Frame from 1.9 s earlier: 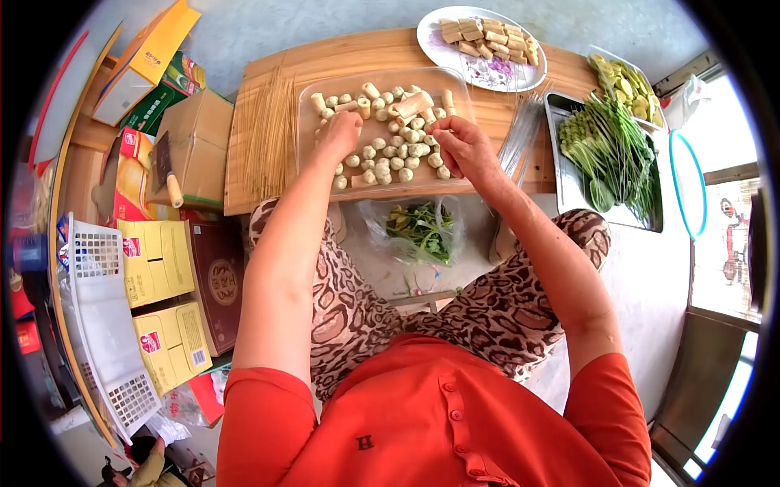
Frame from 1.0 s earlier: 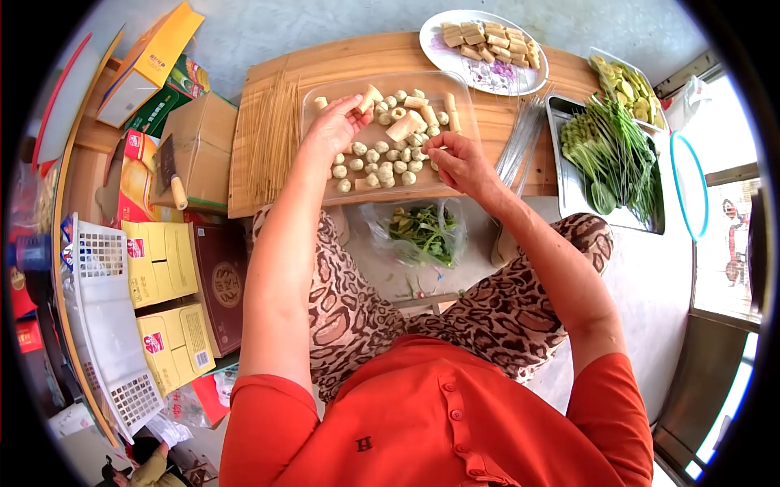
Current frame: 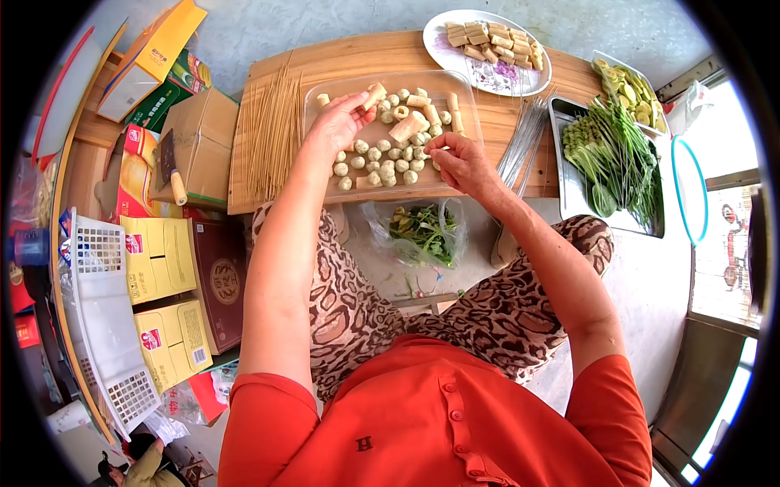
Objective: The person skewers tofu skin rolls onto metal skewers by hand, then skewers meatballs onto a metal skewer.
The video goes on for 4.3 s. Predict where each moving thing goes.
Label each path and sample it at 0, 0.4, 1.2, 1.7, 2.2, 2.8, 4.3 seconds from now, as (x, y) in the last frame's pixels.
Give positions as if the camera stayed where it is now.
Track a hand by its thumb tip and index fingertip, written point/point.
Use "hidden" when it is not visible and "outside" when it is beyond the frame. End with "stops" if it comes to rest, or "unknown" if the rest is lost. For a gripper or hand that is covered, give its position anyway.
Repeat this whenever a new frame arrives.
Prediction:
tofu skin roll: (373, 96) (381, 97) (401, 109) (410, 108) (396, 120) (394, 120) (401, 115)
tofu skin roll: hidden hidden hidden hidden (364, 104) (367, 101) (392, 105)
left hand: (364, 94)/(368, 94) (372, 95)/(378, 96) (380, 109)/(382, 110) (349, 139)/(346, 138) (359, 100)/(365, 99) (361, 97)/(367, 98) (387, 100)/(387, 96)

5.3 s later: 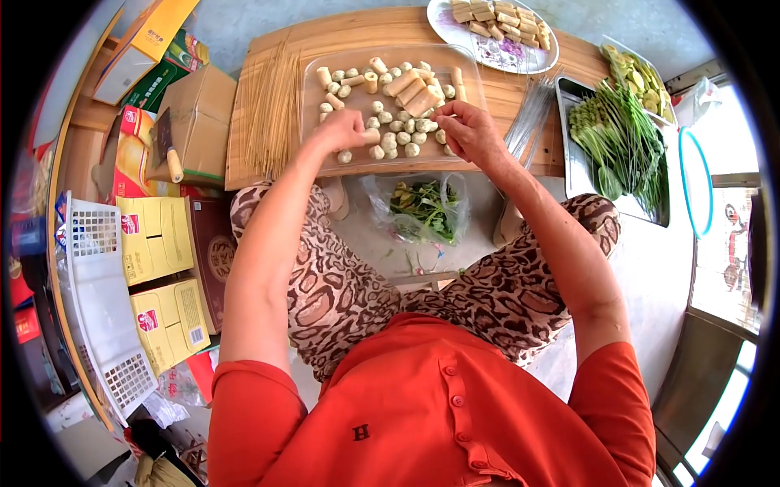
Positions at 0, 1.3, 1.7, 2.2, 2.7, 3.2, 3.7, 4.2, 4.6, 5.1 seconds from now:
thin metal skewer: (420, 102) (404, 111) (404, 110) (408, 105) (407, 103) (407, 102) (406, 101) (393, 93) (400, 86) (496, 48)
tofu skin roll: (420, 101) (403, 110) (404, 108) (404, 101) (403, 98) (401, 97) (399, 95) (375, 80) (395, 63) (494, 25)
tofu skin roll: (411, 91) (394, 101) (394, 99) (397, 92) (396, 91) (395, 89) (393, 87) (368, 75) (381, 61) (486, 24)
tofu skin roll: (402, 83) (383, 92) (384, 89) (387, 82) (387, 80) (385, 79) (383, 78) (357, 67) (371, 54) (479, 16)
tofu skin roll: (368, 136) (363, 71) (370, 76) (377, 70) (377, 67) (377, 68) (372, 67) (346, 60) (365, 40) (474, 3)
left hand: (365, 140)/(355, 135) (352, 77)/(356, 76) (361, 78)/(364, 76) (371, 74)/(373, 71) (376, 75)/(378, 69) (378, 77)/(380, 70) (374, 74)/(374, 67) (347, 64)/(345, 63) (337, 59)/(341, 62) (350, 51)/(355, 49)

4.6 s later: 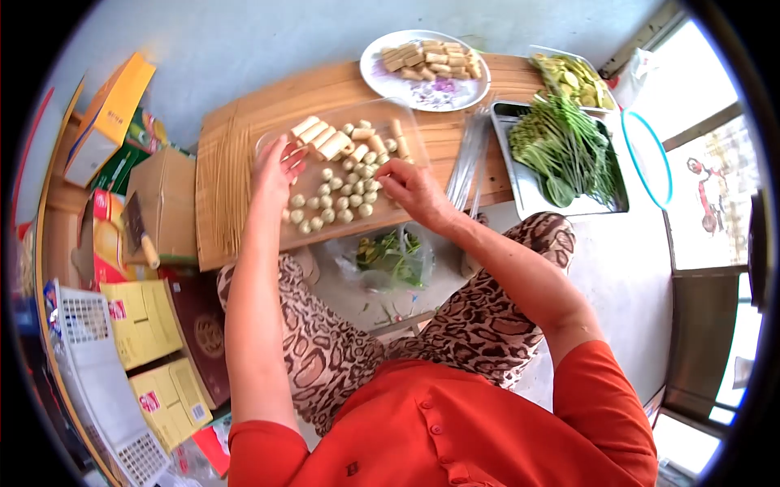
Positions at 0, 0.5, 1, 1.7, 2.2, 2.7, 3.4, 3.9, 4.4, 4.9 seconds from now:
thin metal skewer: (345, 153) (428, 94) (477, 66) (477, 78) stops
tofu skin roll: (334, 145) (419, 81) (470, 60) (468, 67) (468, 67) hidden hidden hidden hidden hidden
tofu skin roll: (323, 138) (414, 76) (469, 52) hidden hidden hidden hidden hidden hidden hidden
tofu skin roll: (313, 131) (407, 70) (465, 44) hidden hidden hidden hidden hidden hidden hidden
tofu skin roll: (305, 125) (400, 63) (460, 38) hidden hidden hidden hidden hidden hidden hidden
thin metal skewer: hidden hidden hidden hidden hidden hidden (482, 166) (467, 150) (450, 138) (449, 143)
left hand: (285, 137)/(288, 138) (294, 130)/(299, 127) (303, 127)/(309, 126) (300, 133)/(307, 129) (304, 135)/(309, 132) (309, 140)/(313, 138) (327, 156)/(328, 152) (332, 162)/(331, 158) (394, 132)/(395, 126) (404, 156)/(402, 134)
right hand: (383, 178)/(383, 178) (455, 122)/(451, 124) (480, 72)/(481, 75) (473, 134)/(478, 137) (474, 164)/(473, 173) (471, 166)/(469, 170) (480, 164)/(474, 175) (468, 145)/(465, 149) (453, 121)/(450, 126) (450, 124)/(449, 130)

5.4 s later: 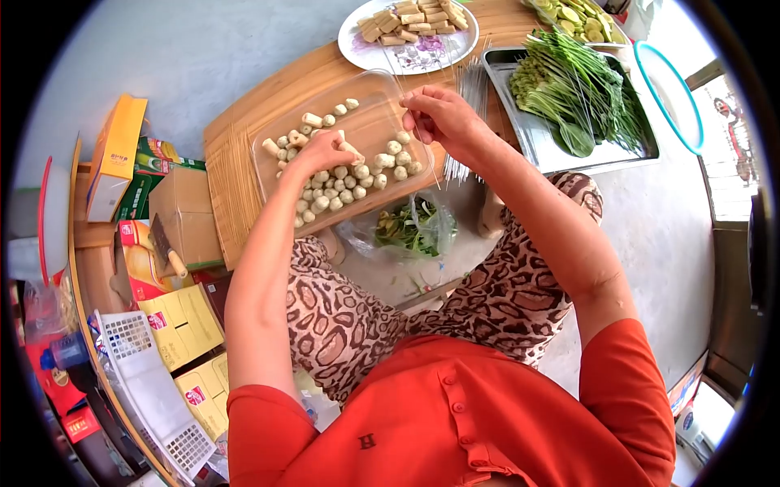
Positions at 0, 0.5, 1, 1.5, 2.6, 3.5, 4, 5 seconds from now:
thin metal skewer: (412, 119) (341, 156) (323, 165) (318, 167) (323, 162) (349, 148) (336, 163) (335, 163)
tofu skin roll: (350, 151) (295, 135) (284, 137) (278, 139) (294, 138) (330, 133) (320, 152) (321, 153)
left hand: (353, 160)/(340, 149) (291, 148)/(295, 122) (274, 140)/(283, 123) (269, 141)/(277, 130) (287, 141)/(285, 127) (320, 158)/(320, 147) (281, 132)/(284, 132) (283, 134)/(285, 132)
right hand: (406, 99)/(409, 106) (371, 157)/(376, 163) (360, 174)/(366, 182) (359, 177)/(364, 184) (355, 175)/(363, 183) (366, 154)/(370, 164) (360, 173)/(366, 181) (361, 173)/(367, 180)

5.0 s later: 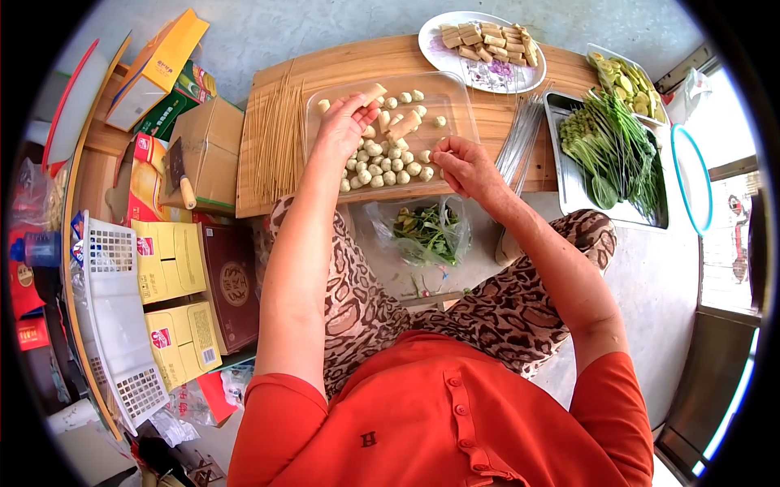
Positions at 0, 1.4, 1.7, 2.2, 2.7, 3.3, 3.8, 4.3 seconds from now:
thin metal skewer: (414, 138) (426, 130) (423, 134) (416, 137) (415, 138) (414, 135) (420, 133) (431, 122)
tofu skin roll: (405, 124) (418, 114) (415, 119) (408, 126) (406, 125) (406, 123) (411, 120) (429, 119)
tofu skin roll: (370, 95) (409, 104) (405, 110) (398, 117) (397, 117) (397, 113) (402, 109) (420, 108)
tofu skin roll: hidden hidden (374, 102) (371, 96) (373, 96) (382, 98) (393, 99) (412, 98)
left hand: (361, 96)/(361, 96) (366, 135)/(371, 125) (370, 102)/(371, 102) (362, 96)/(365, 97) (365, 97)/(368, 97) (372, 98)/(372, 97) (384, 101)/(385, 97) (385, 103)/(389, 106)
right hand: (436, 155)/(438, 163) (443, 145)/(443, 152) (443, 150)/(444, 158) (436, 156)/(439, 163) (436, 155)/(439, 164) (435, 153)/(437, 162) (437, 151)/(436, 159) (444, 138)/(443, 146)

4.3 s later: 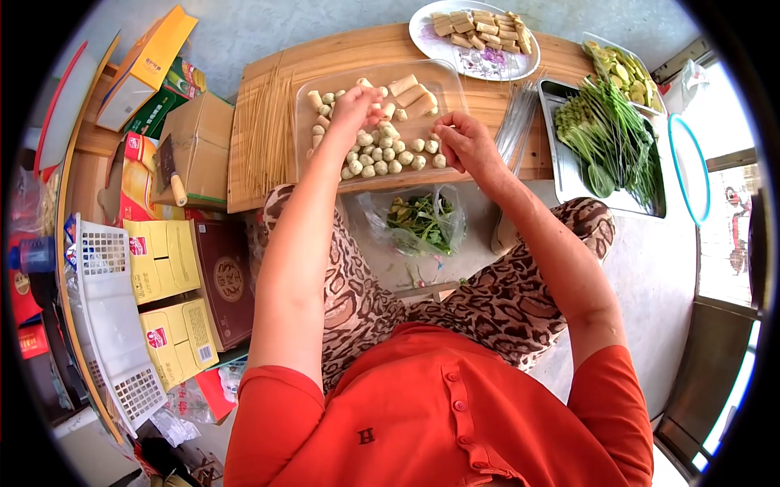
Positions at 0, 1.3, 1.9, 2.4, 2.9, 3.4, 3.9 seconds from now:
thin metal skewer: (423, 110) (423, 118) (410, 125) stops
tofu skin roll: (420, 106) (420, 115) (410, 123) (411, 124) (410, 122) stops
tofu skin roll: (411, 95) (410, 104) (399, 113) (399, 113) (399, 112) stops
tofu skin roll: (402, 85) (401, 95) (388, 105) (387, 106) (387, 105) (388, 101) (390, 95)
left hand: (376, 92)/(380, 95) (376, 93)/(376, 92) (356, 84)/(361, 85) (355, 84)/(360, 85) (359, 85)/(363, 86) (366, 85)/(371, 85) (377, 84)/(383, 84)
right hand: (436, 125)/(435, 134) (440, 136)/(442, 146) (431, 143)/(434, 152) (430, 143)/(433, 153) (429, 142)/(432, 152) stops

